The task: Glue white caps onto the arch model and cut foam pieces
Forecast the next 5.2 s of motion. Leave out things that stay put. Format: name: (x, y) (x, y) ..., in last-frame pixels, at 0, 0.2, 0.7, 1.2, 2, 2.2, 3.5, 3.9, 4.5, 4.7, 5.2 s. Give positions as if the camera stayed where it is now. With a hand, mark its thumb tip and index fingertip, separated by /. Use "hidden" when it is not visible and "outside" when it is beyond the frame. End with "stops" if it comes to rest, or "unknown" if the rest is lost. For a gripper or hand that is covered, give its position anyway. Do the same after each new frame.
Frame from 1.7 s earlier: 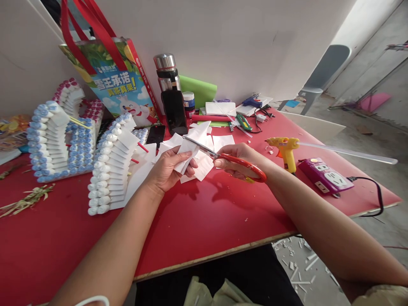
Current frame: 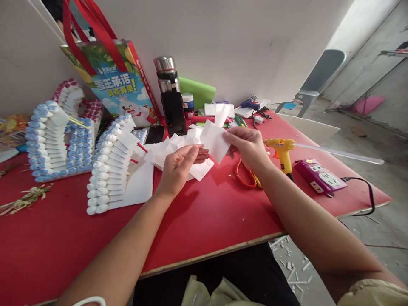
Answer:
white paper sheet: (215, 139) (202, 151) (202, 154) (207, 154) (201, 143) (201, 147) (201, 150) (202, 154) (211, 154) (208, 155) (206, 156)
left hand: (195, 148)/(204, 146) (190, 140)/(204, 144) (194, 149)/(204, 151) (205, 152)/(210, 160) (186, 145)/(186, 146) (186, 147)/(184, 145) (184, 150)/(185, 143) (183, 149)/(187, 147) (185, 146)/(181, 150) (184, 149)/(183, 147) (189, 149)/(184, 152)
right hand: (225, 135)/(222, 141) (207, 157)/(204, 164) (201, 163)/(204, 169) (207, 150)/(205, 159) (224, 139)/(229, 142) (220, 144)/(222, 132) (221, 145)/(219, 140) (222, 144)/(220, 145) (227, 139)/(223, 139) (228, 145)/(222, 145) (218, 153)/(220, 146)

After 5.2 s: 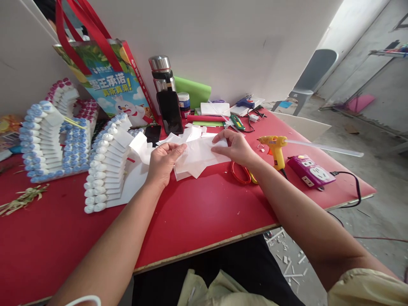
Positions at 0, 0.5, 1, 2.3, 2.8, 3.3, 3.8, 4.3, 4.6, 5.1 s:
red and yellow scissors: (243, 171) (243, 171) (243, 171) (243, 171) (243, 171) (243, 171) (243, 171) (243, 171) (243, 171) (243, 160)
white paper sheet: (201, 153) (199, 153) (200, 151) (204, 167) (205, 170) (203, 161) (208, 156) (206, 159) (205, 159) (193, 151)
left hand: (185, 147)/(181, 150) (188, 155)/(178, 145) (190, 153)/(189, 146) (191, 154)/(197, 162) (206, 177)/(207, 180) (206, 170)/(205, 172) (206, 177)/(209, 173) (206, 163)/(209, 168) (205, 165)/(207, 169) (195, 155)/(197, 160)
right hand: (213, 150)/(215, 144) (211, 151)/(211, 140) (215, 148)/(212, 145) (234, 160)/(220, 162) (232, 160)/(221, 164) (209, 144)/(210, 144) (218, 139)/(224, 141) (212, 142)/(221, 144) (222, 136)/(228, 142) (244, 169)/(249, 156)

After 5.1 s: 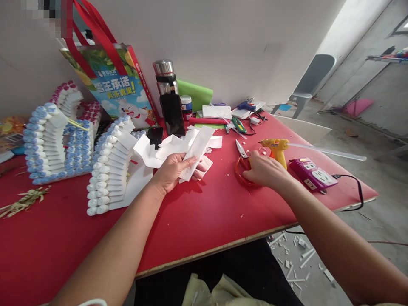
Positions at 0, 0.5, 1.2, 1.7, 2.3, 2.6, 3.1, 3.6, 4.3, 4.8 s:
red and yellow scissors: (246, 163) (240, 163) (225, 161) (224, 161) (225, 161) (235, 157) (239, 146) (239, 148) (241, 123) (241, 123)
white paper sheet: (196, 153) (187, 145) (193, 150) (194, 149) (190, 156) (186, 159) (185, 160) (186, 160) (188, 155) (192, 157)
left hand: (199, 158)/(201, 162) (190, 150)/(193, 151) (195, 154)/(198, 156) (195, 155)/(197, 157) (195, 155)/(196, 157) (187, 148)/(196, 151) (187, 152)/(196, 149) (180, 147)/(189, 146) (183, 143)/(197, 150) unknown

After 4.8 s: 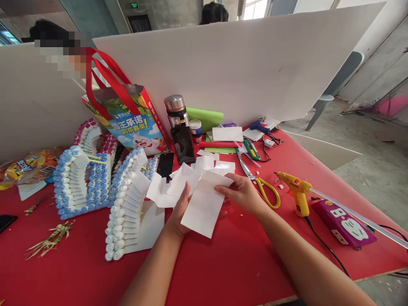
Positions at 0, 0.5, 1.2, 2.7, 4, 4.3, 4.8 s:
white paper sheet: (205, 205) (198, 198) (190, 187) (208, 191) (208, 198) (203, 194) (205, 198)
small white paper piece: hidden (221, 172) (218, 178) (232, 165) (232, 165) (229, 165) (231, 162)
right hand: (218, 188)/(219, 189) (230, 173)/(228, 170) (224, 177)/(221, 169) (222, 184)/(219, 181) (216, 192)/(213, 188) (231, 176)/(227, 167) (232, 170)/(231, 168)

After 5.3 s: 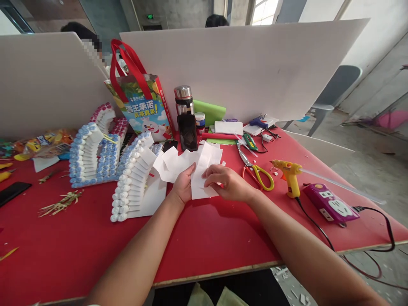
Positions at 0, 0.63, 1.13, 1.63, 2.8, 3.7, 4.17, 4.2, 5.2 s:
white paper sheet: (204, 177) (201, 176) (203, 175) (202, 175) hidden (208, 177) (208, 177) (208, 177) (211, 182)
small white paper piece: (208, 163) (203, 169) (203, 170) (202, 170) hidden hidden hidden hidden hidden
white paper piece: (179, 162) (179, 162) (179, 162) (179, 162) (182, 138) (207, 171) (207, 174) (207, 174) (211, 179)
right hand: (213, 184)/(206, 188) (212, 194)/(206, 200) (217, 192)/(210, 199) (217, 193)/(210, 200) (191, 144)/(187, 138) (219, 157)/(220, 151) (212, 166)/(212, 158) (211, 167)/(211, 158) (213, 164)/(211, 153)

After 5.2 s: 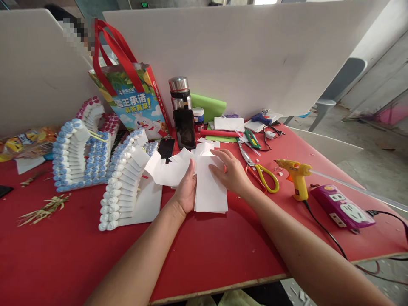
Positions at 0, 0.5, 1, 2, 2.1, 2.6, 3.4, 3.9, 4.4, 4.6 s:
white paper sheet: (211, 184) hidden hidden (197, 176) (201, 175) (203, 175) (209, 178) (211, 185) (210, 190) (209, 191)
creased white paper strip: (168, 169) (164, 170) (186, 144) (224, 167) (230, 165) (236, 157) (210, 174) (214, 179) stops
right hand: (213, 165)/(211, 152) (159, 206)/(165, 197) (196, 146)/(192, 142) (228, 158)/(230, 154) (234, 154)/(235, 149) (238, 150)/(241, 148) (226, 156)/(226, 154) (217, 165)/(221, 161) (216, 170)/(218, 165) (212, 174)/(216, 166)

